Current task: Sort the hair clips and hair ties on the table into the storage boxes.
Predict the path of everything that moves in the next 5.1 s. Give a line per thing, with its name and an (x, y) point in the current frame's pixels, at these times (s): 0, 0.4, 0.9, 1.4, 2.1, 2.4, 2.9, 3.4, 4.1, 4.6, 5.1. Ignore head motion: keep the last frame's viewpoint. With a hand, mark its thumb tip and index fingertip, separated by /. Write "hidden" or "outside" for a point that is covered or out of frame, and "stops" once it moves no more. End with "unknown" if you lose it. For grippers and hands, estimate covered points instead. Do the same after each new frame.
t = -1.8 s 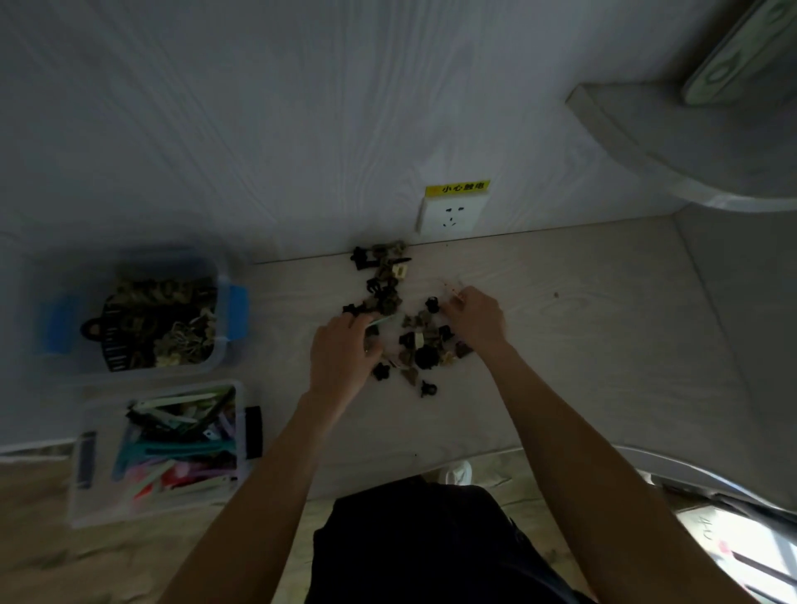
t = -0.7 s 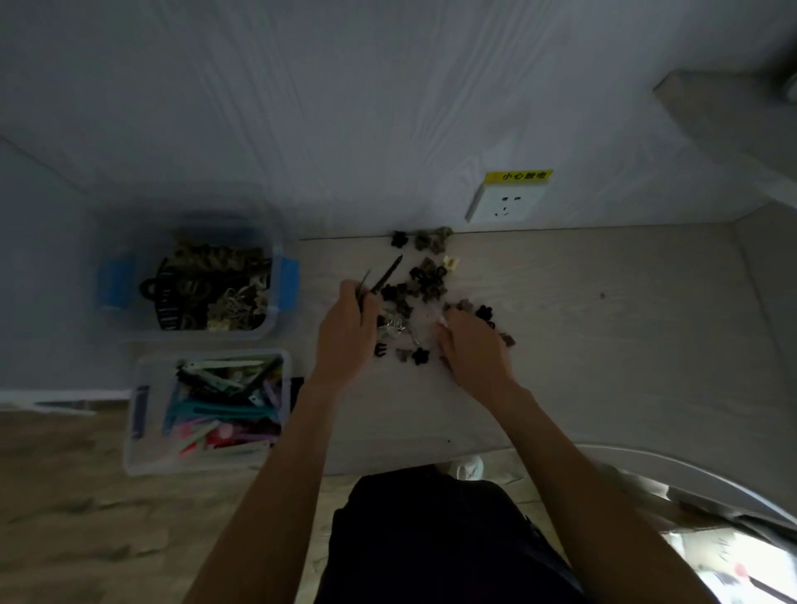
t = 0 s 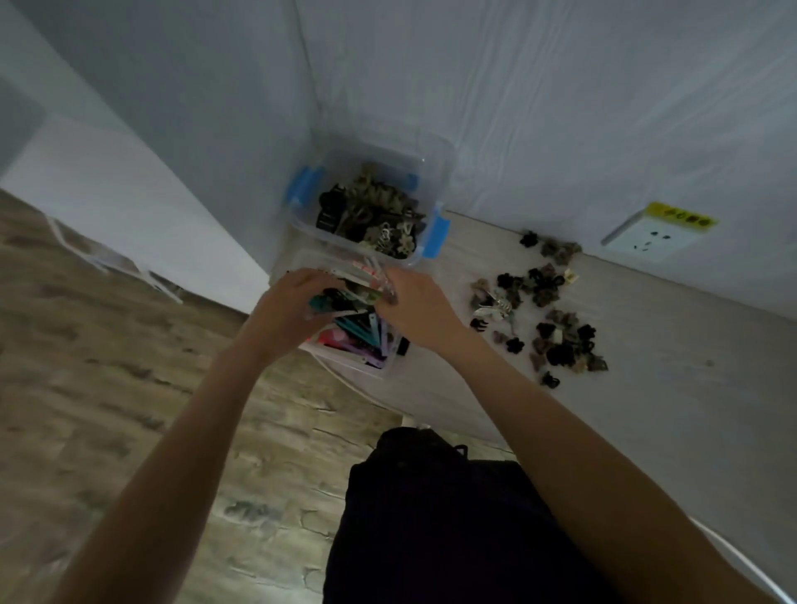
long black hair clip: (349, 299) (384, 302) stops
long pink patterned hair clip: (375, 273) (359, 279) (339, 288) stops
bunch of small claw clips with silver butterfly clip: (538, 339) (538, 339) (538, 339) (544, 346) (544, 332) (548, 324) (439, 213) (368, 206) stops
left hand: (331, 318)/(338, 287) (357, 274)/(360, 262) (508, 351)/(501, 283) (514, 358)/(506, 327) (522, 341)/(520, 317) (514, 329)/(523, 311) (418, 227)/(421, 205) (331, 211)/(337, 193) (339, 179)/(334, 172) (501, 305)/(500, 245) (537, 318)/(533, 291)
right hand: (379, 296)/(382, 293) (398, 293)/(393, 266) (565, 382)/(609, 341) (531, 366)/(555, 331) (524, 345)/(543, 318) (524, 334)/(549, 310) (425, 235)/(450, 197) (396, 217)/(384, 185) (414, 202)/(401, 182) (558, 349)/(607, 316) (535, 325)/(565, 318)

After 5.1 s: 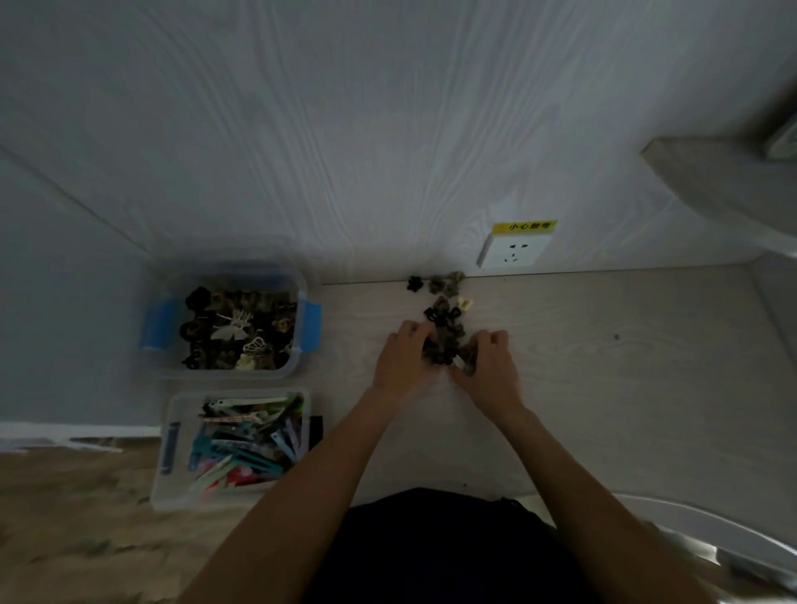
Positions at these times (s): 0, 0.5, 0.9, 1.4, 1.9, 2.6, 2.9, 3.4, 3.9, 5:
bunch of small brown and black claw clips: (448, 351) (450, 357) (450, 350) (243, 327) (180, 318) (204, 337) hidden hidden hidden hidden
bunch of small dark flower claw clips: (443, 318) (443, 318) (443, 318) (443, 318) (443, 318) (443, 318) (443, 318) (449, 334) (448, 346) (257, 328)
left hand: (445, 362)/(433, 335) (449, 371)/(445, 338) (444, 352)/(443, 335) (237, 332)/(231, 316) (166, 353)/(168, 311) (170, 354)/(181, 328) (211, 334)/(220, 309) (439, 354)/(442, 294) (453, 359)/(449, 323) (264, 341)/(251, 313)
right hand: (448, 367)/(472, 349) (450, 366)/(462, 348) (452, 356)/(454, 343) (257, 331)/(260, 315) (185, 327)/(176, 292) (221, 356)/(229, 338) (265, 357)/(259, 344) (444, 398)/(477, 340) (441, 366)/(461, 331) (277, 319)/(275, 305)

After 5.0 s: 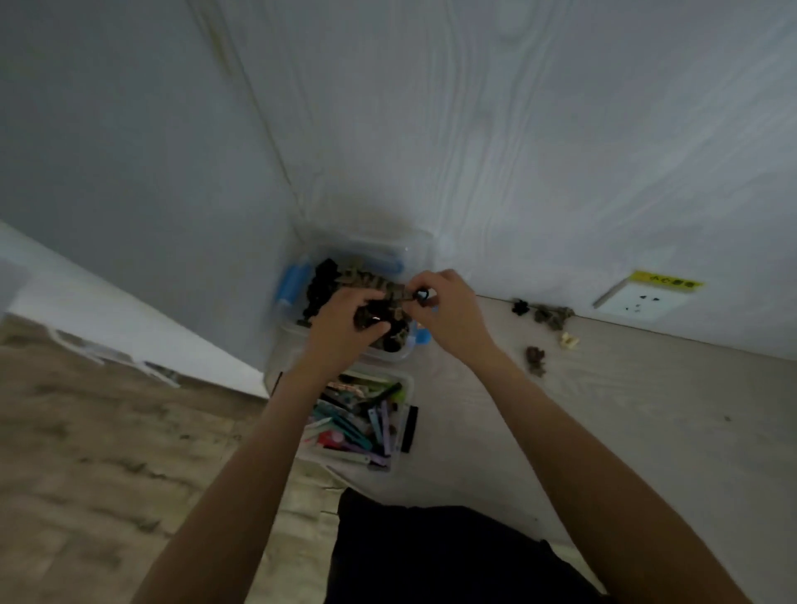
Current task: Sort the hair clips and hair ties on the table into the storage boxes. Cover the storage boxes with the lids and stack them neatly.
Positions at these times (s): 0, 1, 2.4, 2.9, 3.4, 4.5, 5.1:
clear lid with blue handle: (371, 249) (371, 249) (371, 249) (371, 249) (371, 249) (367, 243) (356, 281)
bunch of small brown, black and cream claw clips: (545, 316) (545, 316) (523, 368) (372, 311) (345, 305) (375, 311) hidden
left hand: (387, 322)/(380, 294) (465, 319)/(473, 296) (529, 391)/(532, 353) (358, 318)/(359, 296) (319, 315)/(328, 286) (326, 241)/(310, 207) (295, 266)/(283, 256)
right hand: (407, 305)/(407, 292) (526, 343)/(535, 313) (525, 375)/(530, 354) (388, 326)/(384, 301) (353, 326)/(352, 318) (415, 233)/(431, 226) (409, 303)/(414, 311)

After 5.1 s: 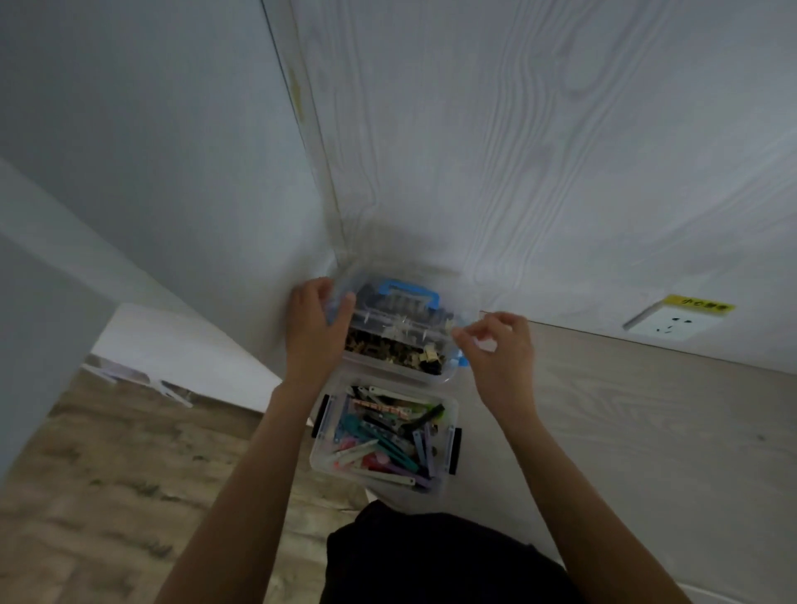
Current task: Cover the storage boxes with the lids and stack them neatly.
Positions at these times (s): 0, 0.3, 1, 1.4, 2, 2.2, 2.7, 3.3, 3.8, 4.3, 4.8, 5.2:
clear storage box with blue latches: (396, 339) (396, 339) (425, 335) (427, 331) (423, 331) (425, 332) stops
clear storage box with black latches: (386, 438) (386, 438) (386, 438) (386, 438) (386, 438) (386, 438) (386, 438) (384, 435) (358, 440) (411, 436) (448, 442) (453, 454)
clear lid with blue handle: (402, 305) (401, 317) (427, 318) (427, 317) (426, 318) (426, 318) (435, 333) stops
clear lid with bear sticker: hidden hidden hidden hidden hidden hidden hidden hidden (441, 472) (548, 487) (532, 449) (457, 446)
long black hair clip: (423, 418) (423, 418) (423, 418) (423, 418) (423, 418) (423, 418) (423, 418) (420, 418) (392, 414) (447, 418) (483, 421) hidden
long pink patterned hair clip: (380, 407) (380, 407) (380, 407) (380, 407) (380, 407) (380, 407) (380, 407) (378, 408) (347, 416) (401, 409) (429, 412) hidden
left hand: (346, 292)/(333, 282) (349, 328)/(338, 296) (374, 329)/(365, 300) (375, 327)/(364, 303) (369, 322)/(343, 303) (368, 324)/(361, 311) (377, 325)/(362, 293) (325, 414)/(322, 387) (289, 435)/(288, 409) (351, 416)/(348, 390) (398, 418)/(394, 406) (412, 414)/(407, 409)
right hand: (458, 327)/(462, 334) (441, 352)/(461, 329) (488, 339)/(497, 312) (480, 339)/(501, 322) (488, 338)/(502, 318) (486, 337)/(499, 319) (491, 341)/(506, 326) (454, 478)/(474, 409) (462, 514)/(478, 421) (564, 563)/(580, 464) (544, 524)/(574, 438) (484, 517)/(484, 427)

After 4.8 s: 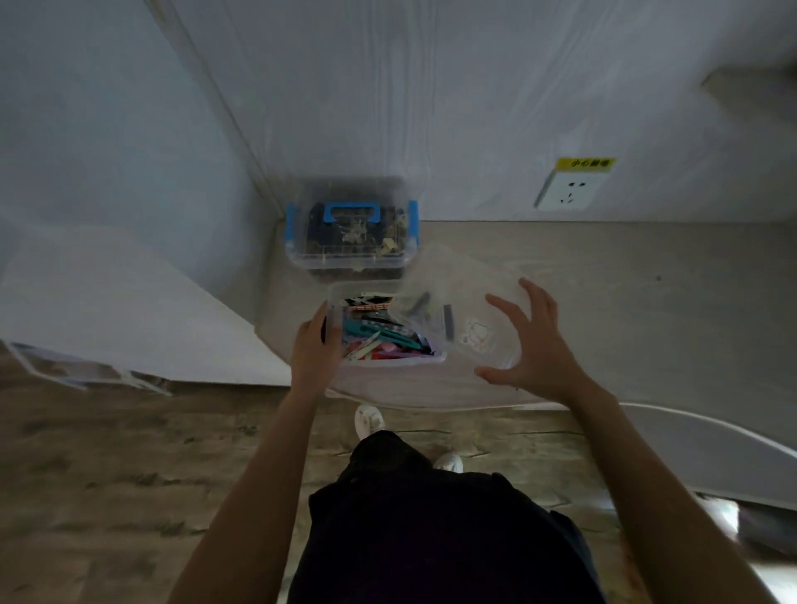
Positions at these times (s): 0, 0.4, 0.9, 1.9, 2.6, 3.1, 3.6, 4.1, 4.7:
clear storage box with blue latches: (352, 235) (352, 235) (352, 235) (352, 235) (352, 235) (361, 254) (576, 297) (783, 291) outside
clear storage box with black latches: (387, 326) (390, 333) (393, 327) (388, 330) (341, 199) (363, 205) (594, 251) outside outside
clear lid with blue handle: (352, 220) (352, 220) (352, 220) (352, 220) (352, 220) (357, 256) (582, 304) (795, 295) outside
clear lid with bear sticker: (456, 311) (395, 328) (393, 321) (387, 322) (341, 187) (364, 195) (599, 237) outside outside
left hand: (339, 317)/(337, 311) (350, 308)/(347, 308) (345, 324)/(336, 305) (332, 323)/(323, 307) (292, 211)/(277, 188) (316, 218)/(309, 213) (537, 250)/(509, 232) (767, 244)/(702, 225) outside/(773, 227)
right hand: (474, 368)/(489, 293) (426, 379)/(416, 307) (446, 321)/(459, 300) (438, 332)/(443, 324) (398, 205)/(399, 181) (413, 220)/(430, 209) (678, 277)/(648, 270) outside outside

